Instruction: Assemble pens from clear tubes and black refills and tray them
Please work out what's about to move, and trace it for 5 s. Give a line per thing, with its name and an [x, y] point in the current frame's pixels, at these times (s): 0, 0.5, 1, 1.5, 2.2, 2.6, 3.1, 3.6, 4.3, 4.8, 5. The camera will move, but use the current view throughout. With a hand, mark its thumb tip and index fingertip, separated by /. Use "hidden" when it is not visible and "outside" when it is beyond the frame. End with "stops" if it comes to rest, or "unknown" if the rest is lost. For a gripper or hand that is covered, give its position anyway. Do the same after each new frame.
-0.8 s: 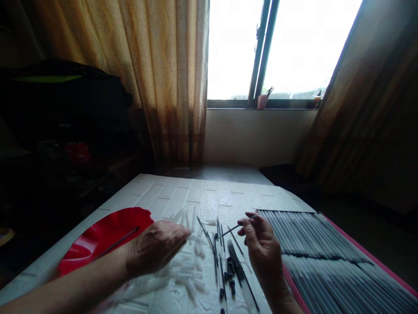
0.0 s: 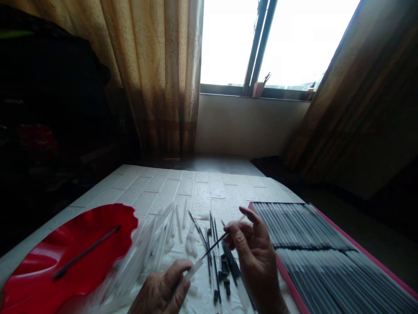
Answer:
clear pen tube: [191, 273] [185, 274] [182, 266] [183, 271] [189, 281] [190, 282] [190, 282] [189, 278] stops
black pen refill: [217, 242] [199, 257] hidden hidden hidden hidden hidden hidden hidden hidden hidden
black end plug: hidden hidden hidden hidden [212, 265] [208, 268] [208, 270] [207, 268] [205, 272] stops
left hand: [182, 288]/[195, 267] [183, 281]/[192, 267] [181, 273]/[190, 260] [183, 277]/[192, 266] [187, 290]/[197, 276] [188, 288]/[197, 282] [190, 287]/[201, 280] [186, 284]/[200, 276] [188, 285]/[201, 270] stops
right hand: [233, 226]/[239, 211] [210, 239]/[206, 230] [192, 267]/[183, 243] [225, 286]/[215, 298] [216, 269]/[212, 270] [212, 272]/[208, 272] [211, 272]/[206, 277] [209, 272]/[202, 275] [203, 270]/[205, 279] [212, 272]/[206, 272] [211, 274]/[207, 277]

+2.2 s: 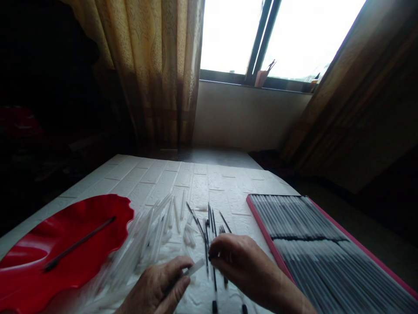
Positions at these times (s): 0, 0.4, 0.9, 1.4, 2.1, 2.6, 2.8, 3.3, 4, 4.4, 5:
black end plug: [211, 256] [207, 260] [206, 261] [206, 259] [203, 263] [204, 259] [204, 261] stops
right hand: [215, 260]/[211, 261] [211, 263]/[207, 263] [209, 263]/[205, 268] [208, 263]/[201, 266] [202, 261]/[203, 270] [211, 263]/[205, 263] [210, 265]/[206, 268] [206, 263]/[216, 280] [207, 267]/[209, 272] [210, 265]/[209, 271] [211, 268]/[207, 268]

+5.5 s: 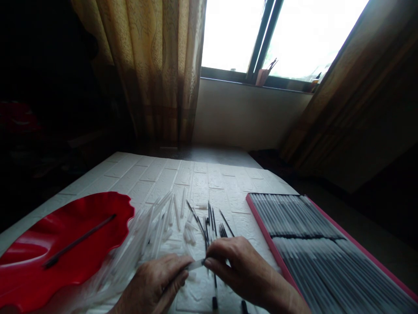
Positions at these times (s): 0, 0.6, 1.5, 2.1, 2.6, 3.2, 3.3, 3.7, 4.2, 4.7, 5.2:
clear pen tube: [188, 268] [188, 268] [188, 268] [187, 268] [188, 268] [187, 268] [187, 268] [196, 250] [176, 248] [163, 240] [175, 249]
black end plug: [204, 262] [204, 262] [204, 261] [203, 262] [202, 262] [203, 262] [203, 262] [223, 244] hidden hidden hidden
left hand: [189, 274]/[201, 262] [189, 274]/[202, 261] [188, 273]/[199, 266] [187, 273]/[199, 265] [185, 274]/[200, 264] [186, 271]/[200, 264] [186, 271]/[200, 264] [178, 261]/[186, 250] [174, 252]/[180, 246] [163, 245]/[165, 241] [178, 254]/[182, 250]
right hand: [206, 263]/[211, 273] [209, 263]/[210, 269] [211, 266]/[205, 261] [205, 265]/[206, 268] [207, 264]/[210, 271] [208, 265]/[207, 268] [207, 265]/[204, 268] [225, 245]/[222, 247] [204, 280]/[197, 281] [199, 270]/[194, 269] [213, 257]/[209, 255]

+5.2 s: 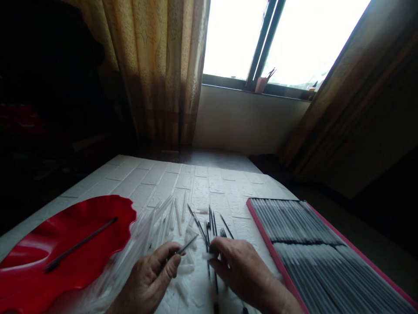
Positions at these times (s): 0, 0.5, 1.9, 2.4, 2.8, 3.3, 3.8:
clear pen tube: [178, 253] [184, 261] [186, 259] [185, 261] [188, 264] stops
clear pen cap: [210, 256] [214, 248] [212, 241] [207, 250] [208, 255] [203, 260] [203, 260]
left hand: [180, 258]/[185, 254] [182, 266]/[189, 265] [180, 267]/[188, 263] [182, 267]/[191, 265] [183, 269]/[191, 268] [184, 272]/[191, 278] [187, 273]/[191, 279]
right hand: [214, 262]/[211, 260] [219, 252]/[215, 251] [212, 237]/[211, 239] [200, 253]/[204, 254] [208, 251]/[211, 270] [207, 257]/[217, 277] [204, 259]/[214, 276]

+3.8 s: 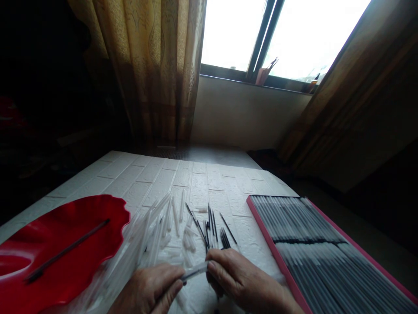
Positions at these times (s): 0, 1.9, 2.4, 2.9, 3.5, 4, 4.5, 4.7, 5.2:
clear pen tube: [187, 276] [388, 261] [391, 285] hidden hidden hidden hidden hidden hidden
clear pen cap: [202, 267] [361, 231] hidden hidden hidden hidden hidden hidden hidden
clear pen tube: hidden hidden hidden hidden hidden hidden [172, 247] [178, 233] [168, 264]
black pen refill: hidden hidden hidden [195, 221] [195, 221] [204, 236] [212, 234] [217, 227] [237, 217]
right hand: [204, 266]/[215, 284] [373, 254]/[355, 250] [371, 274]/[358, 270] [359, 265]/[341, 260] [211, 245]/[214, 252] [214, 245]/[211, 247] [223, 243]/[216, 242] [224, 239]/[220, 243] [217, 232]/[220, 234]

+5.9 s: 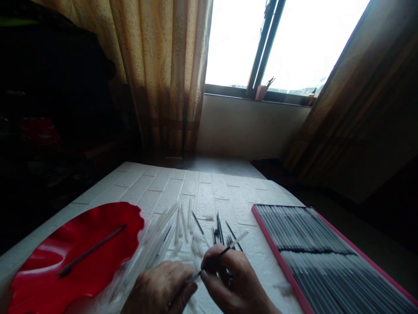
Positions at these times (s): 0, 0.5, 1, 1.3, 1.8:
clear pen tube: [190, 280] [180, 274] [180, 268] [191, 267] [197, 272]
black pen refill: [220, 256] [206, 262] hidden hidden hidden
black end plug: hidden outside [224, 309] [221, 275] [209, 267]
left hand: [196, 284]/[197, 285] [187, 280]/[195, 278] [182, 276]/[190, 266] [190, 276]/[199, 266] [194, 280]/[207, 268]
right hand: [205, 274]/[204, 276] [231, 273]/[228, 284] [232, 300]/[230, 310] [227, 282]/[214, 282] [207, 267]/[206, 268]

